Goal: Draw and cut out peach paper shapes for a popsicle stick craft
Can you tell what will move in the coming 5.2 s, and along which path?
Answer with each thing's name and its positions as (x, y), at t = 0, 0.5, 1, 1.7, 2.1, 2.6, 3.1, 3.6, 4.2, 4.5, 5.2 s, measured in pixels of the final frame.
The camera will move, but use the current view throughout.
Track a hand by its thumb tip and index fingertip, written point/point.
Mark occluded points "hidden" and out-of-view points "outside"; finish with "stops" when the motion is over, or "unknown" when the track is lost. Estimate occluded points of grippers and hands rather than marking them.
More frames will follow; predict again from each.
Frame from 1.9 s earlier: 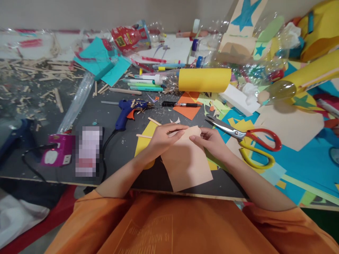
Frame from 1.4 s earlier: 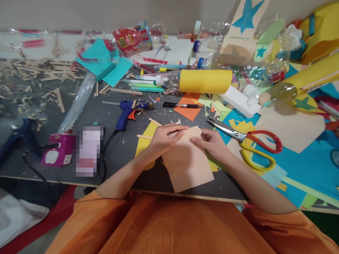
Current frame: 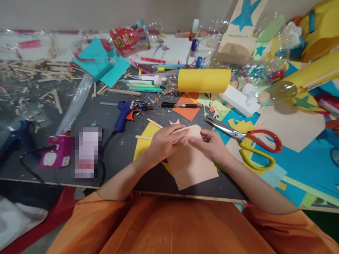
peach paper sheet: (191, 159) (192, 160) (193, 161) (191, 161) (190, 162) (188, 163) (194, 157) (213, 140) (215, 142) (217, 141) (212, 149)
small rounded peach paper cutout: hidden hidden hidden hidden hidden hidden hidden (171, 140) (171, 140) (175, 141) (190, 145)
left hand: (186, 138)/(189, 132) (188, 140)/(192, 135) (188, 142)/(195, 136) (190, 140)/(195, 141) (190, 139)/(189, 148) (189, 140)/(185, 150) (190, 141)/(191, 139) (170, 128)/(176, 122) (164, 143)/(172, 130) (171, 149)/(178, 140) (182, 139)/(191, 135)
right hand: (187, 140)/(186, 138) (189, 138)/(200, 147) (190, 137)/(190, 143) (192, 137)/(190, 134) (191, 137)/(190, 139) (191, 137)/(190, 140) (194, 135)/(193, 132) (233, 123)/(234, 124) (235, 115)/(233, 111) (235, 111)/(234, 103) (204, 125)/(200, 117)

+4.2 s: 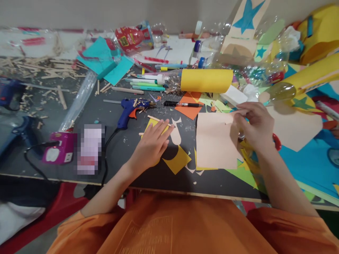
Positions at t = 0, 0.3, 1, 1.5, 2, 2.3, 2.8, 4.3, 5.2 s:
peach paper sheet: (217, 140) (218, 139) (214, 147) (220, 141) (268, 175) (217, 154) (189, 151) (190, 146) (190, 161)
small rounded peach paper cutout: (175, 135) (178, 138) (192, 142) (192, 138) (184, 133) (186, 136) stops
left hand: (166, 140)/(174, 128) (173, 147)/(180, 139) (184, 137)/(193, 134) (185, 141)/(189, 133) (191, 153)/(199, 143) (179, 123)/(186, 122) (184, 132)/(185, 126) (179, 123)/(180, 123) (182, 140)/(180, 144)
right hand: (237, 114)/(234, 110) (236, 110)/(236, 103) (206, 123)/(202, 116) (236, 128)/(233, 126) (249, 137)/(246, 138) (208, 131)/(205, 131) (197, 130)/(197, 124) (201, 129)/(204, 130) (195, 138)/(197, 142)

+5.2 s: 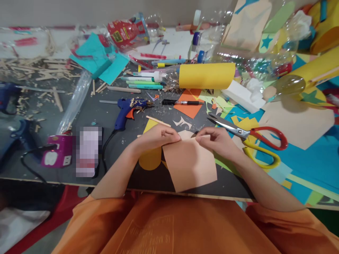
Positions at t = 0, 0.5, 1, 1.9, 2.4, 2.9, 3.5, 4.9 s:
peach paper sheet: (190, 163) (192, 159) (193, 163) (194, 159) (190, 150) (191, 148) (193, 147) (202, 113)
left hand: (182, 141)/(179, 145) (187, 137)/(180, 145) (189, 140)/(182, 148) (188, 137)/(181, 145) (180, 128)/(175, 134) (179, 127)/(174, 131) (178, 127)/(173, 133) (170, 123)/(184, 120)
right hand: (195, 138)/(197, 143) (193, 132)/(201, 140) (193, 134)/(198, 142) (196, 130)/(206, 139) (203, 124)/(212, 134) (204, 123)/(211, 134) (206, 122)/(212, 132) (221, 133)/(212, 122)

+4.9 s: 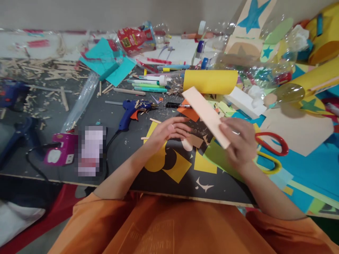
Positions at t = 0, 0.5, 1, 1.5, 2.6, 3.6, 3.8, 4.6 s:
peach paper sheet: (207, 116) (192, 117) (202, 114) (207, 110) (189, 120) (177, 120) (175, 95) (177, 105)
red and yellow handled scissors: (258, 143) (258, 143) (258, 143) (258, 143) (258, 143) (258, 143) (249, 141) (256, 138)
left hand: (175, 125)/(187, 123) (181, 124)/(184, 119) (182, 122)/(184, 116) (184, 131)/(171, 104) (179, 134)/(184, 119) (169, 124)/(167, 123) (169, 123)/(165, 109) (169, 124)/(162, 104)
right hand: (224, 136)/(216, 125) (199, 140)/(196, 129) (205, 132)/(208, 144) (206, 128)/(210, 143) (238, 136)/(233, 134) (233, 140)/(230, 129) (261, 152)/(250, 138) (260, 147)/(252, 132)

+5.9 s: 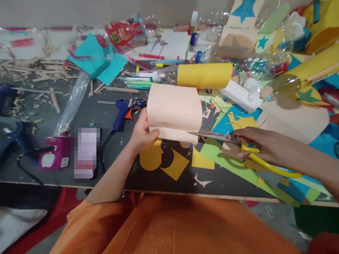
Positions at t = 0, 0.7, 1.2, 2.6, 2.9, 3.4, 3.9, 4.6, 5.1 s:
peach paper sheet: (174, 113) (176, 114) (175, 114) (182, 117) (183, 115) (186, 115) (186, 114) (188, 116) (189, 115)
red and yellow handled scissors: (238, 141) (237, 141) (236, 141) (239, 142) (236, 142) (235, 142) (233, 142) (228, 143) (225, 142)
left hand: (162, 130)/(156, 107) (163, 130)/(157, 107) (164, 131)/(159, 108) (168, 131)/(169, 110) (172, 133)/(171, 109) (174, 135)/(172, 109) (174, 136)/(172, 110) (177, 138)/(176, 112) (177, 139)/(177, 113)
right hand: (234, 154)/(228, 139) (233, 154)/(227, 141) (234, 154)/(227, 140) (235, 150)/(228, 139) (234, 152)/(227, 141) (232, 150)/(225, 139) (229, 152)/(223, 140) (224, 155)/(220, 140) (220, 154)/(217, 139)

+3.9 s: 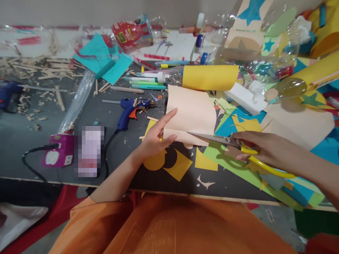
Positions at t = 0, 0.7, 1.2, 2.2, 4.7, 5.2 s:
peach paper sheet: (191, 115) (193, 117) (193, 115) (195, 113) (225, 145) (225, 145)
red and yellow handled scissors: (238, 144) (233, 145) (230, 143) (222, 142) (253, 145) (247, 139)
narrow peach paper strip: hidden hidden hidden hidden (212, 172) (186, 113)
left hand: (179, 136)/(177, 110) (182, 139)/(181, 113) (182, 139)/(182, 113) (183, 141)/(184, 114) (195, 158)/(217, 136) (174, 120)/(174, 113)
right hand: (234, 154)/(227, 141) (228, 156)/(224, 142) (224, 156)/(220, 141) (217, 155)/(212, 140) (253, 151)/(258, 143) (240, 141)/(240, 136)

